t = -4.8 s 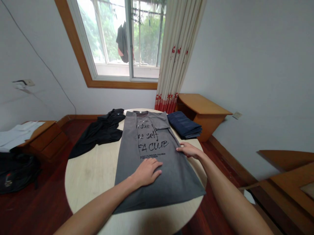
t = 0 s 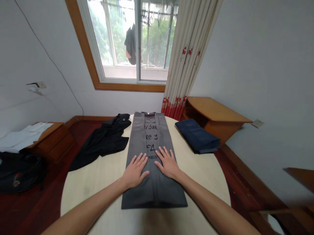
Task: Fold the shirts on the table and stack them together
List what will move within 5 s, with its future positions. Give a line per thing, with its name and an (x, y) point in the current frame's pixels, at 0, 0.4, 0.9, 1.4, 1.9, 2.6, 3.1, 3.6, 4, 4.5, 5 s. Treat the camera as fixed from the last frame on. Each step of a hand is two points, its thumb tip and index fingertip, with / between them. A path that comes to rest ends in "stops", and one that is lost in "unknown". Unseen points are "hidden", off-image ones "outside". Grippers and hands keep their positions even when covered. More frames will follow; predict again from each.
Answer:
gray printed T-shirt: (152, 155) (152, 158) (153, 161) (155, 170) (150, 148) (153, 182) (153, 180) (152, 182) (153, 177) stops
left hand: (149, 171)/(149, 158) (138, 212)/(145, 192) (121, 181)/(130, 179) (125, 199)/(133, 200) (129, 135)/(128, 136) (125, 201)/(124, 176) (136, 151)/(133, 151) (134, 148)/(134, 146) (135, 140)/(133, 135) (136, 137)/(133, 133) (148, 151)/(148, 144)
right hand: (155, 162)/(155, 151) (166, 188)/(165, 171) (184, 172)/(176, 167) (188, 200)/(184, 198) (173, 135)/(173, 136) (191, 203)/(189, 193) (170, 147)/(172, 147) (169, 147)/(171, 144) (172, 140)/(176, 136) (172, 141)/(173, 136) (155, 150)/(156, 142)

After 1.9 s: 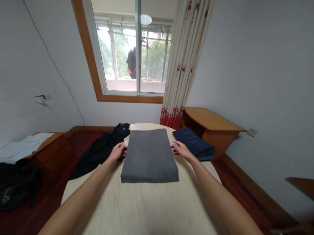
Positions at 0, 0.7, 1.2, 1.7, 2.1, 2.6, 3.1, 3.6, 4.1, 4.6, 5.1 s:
gray printed T-shirt: (149, 155) (152, 189) (152, 188) (151, 190) (152, 183) (152, 182) (151, 184) (152, 182) (153, 183) (153, 183) (152, 162)
left hand: (129, 142)/(128, 144) (124, 209)/(123, 184) (135, 159)/(132, 158) (134, 155)/(133, 154) (135, 148)/(133, 143) (136, 145)/(132, 142) (147, 159)/(147, 152) (142, 156)/(138, 149) (131, 196)/(136, 183) (118, 201)/(129, 198) (134, 154)/(131, 153)
right hand: (170, 142)/(171, 143) (189, 209)/(187, 200) (168, 155)/(170, 155) (167, 155)/(169, 152) (169, 147)/(173, 144) (170, 148)/(171, 144) (154, 158)/(155, 150) (164, 156)/(167, 150) (173, 192)/(171, 179) (189, 202)/(177, 197) (172, 152)/(172, 151)

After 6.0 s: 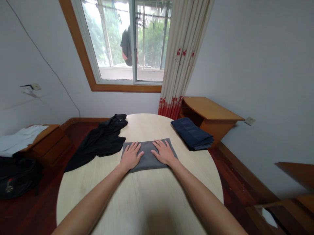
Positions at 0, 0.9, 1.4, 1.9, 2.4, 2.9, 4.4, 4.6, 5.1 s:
gray printed T-shirt: (148, 155) (154, 197) (157, 196) (191, 157) (191, 131) (193, 130) stops
black polo shirt: (99, 140) (99, 140) (99, 140) (99, 140) (99, 140) (97, 140) (144, 181) (144, 187) (143, 184)
left hand: (143, 152)/(142, 145) (130, 164)/(126, 159) (146, 159)/(141, 144) (178, 171)/(178, 162) (193, 139)/(191, 145) (116, 143)/(108, 138) (120, 232)/(128, 192) (119, 213)/(126, 194) (110, 148)/(110, 144)
right hand: (152, 150)/(152, 142) (163, 192)/(176, 195) (158, 157)/(156, 153) (200, 128)/(202, 123) (187, 119)/(193, 114) (165, 147)/(166, 143) (203, 192)/(198, 189) (190, 182)/(188, 182) (159, 153)/(158, 149)

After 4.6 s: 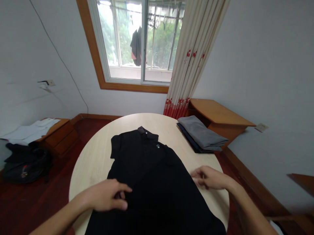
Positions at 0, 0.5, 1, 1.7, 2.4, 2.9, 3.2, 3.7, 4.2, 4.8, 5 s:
black polo shirt: (150, 184) (147, 181) (150, 185) (149, 184) (148, 175) (148, 180) (147, 174) (147, 165) (147, 158) (148, 170) (147, 178)
left hand: (127, 206)/(133, 189) (118, 144)/(117, 141) (110, 151)/(107, 148) (129, 150)/(129, 144) (138, 142)/(133, 134) (138, 149)/(136, 142) (139, 148)/(134, 138) (143, 132)/(139, 129) (143, 127)/(139, 123) (138, 157)/(138, 150) (135, 165)/(134, 156)
right hand: (196, 183)/(194, 184) (165, 153)/(164, 149) unknown

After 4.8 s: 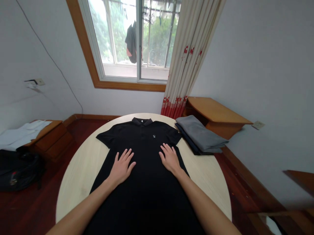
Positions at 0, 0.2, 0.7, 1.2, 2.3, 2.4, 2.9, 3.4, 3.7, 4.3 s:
black polo shirt: (145, 175) (144, 184) (145, 187) (141, 176) (145, 173) (145, 173) (145, 168) (145, 172) stops
left hand: (135, 162)/(134, 154) (131, 171)/(130, 160) (126, 172)/(125, 162) (105, 140)/(99, 142) (124, 136)/(120, 132) (124, 135)/(120, 131) (125, 132)/(120, 128) (140, 144)/(138, 138) (140, 146)/(139, 142) (138, 146)/(141, 144)
right hand: (160, 152)/(160, 146) (164, 157)/(165, 150) (170, 162)/(170, 155) (150, 149)/(148, 149) (152, 151)/(150, 152) (152, 151)/(150, 152) (153, 152)/(150, 152) (157, 147)/(155, 147) (179, 142)/(179, 141) (174, 146)/(176, 142)

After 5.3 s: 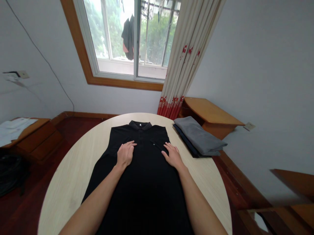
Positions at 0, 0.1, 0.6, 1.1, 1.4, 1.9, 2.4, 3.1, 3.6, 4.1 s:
black polo shirt: (143, 176) (143, 176) (142, 178) (142, 178) (142, 178) (141, 177) (141, 169) (141, 165) (143, 173) (143, 182)
left hand: (131, 146)/(137, 145) (129, 145)/(134, 145) (132, 148)/(128, 141) (132, 149)/(129, 142) (132, 149)/(129, 142) (124, 138)/(122, 133) (126, 132)/(122, 128) (131, 128)/(128, 123) (127, 150)/(126, 141) (123, 173)/(120, 160)
right hand: (163, 152)/(163, 146) (162, 151)/(162, 145) (158, 153)/(160, 144) (158, 152)/(156, 146) (155, 152)/(155, 145) (154, 138)/(158, 132) (155, 131)/(159, 127) (153, 125)/(157, 121) (161, 150)/(162, 143) (169, 167)/(171, 157)

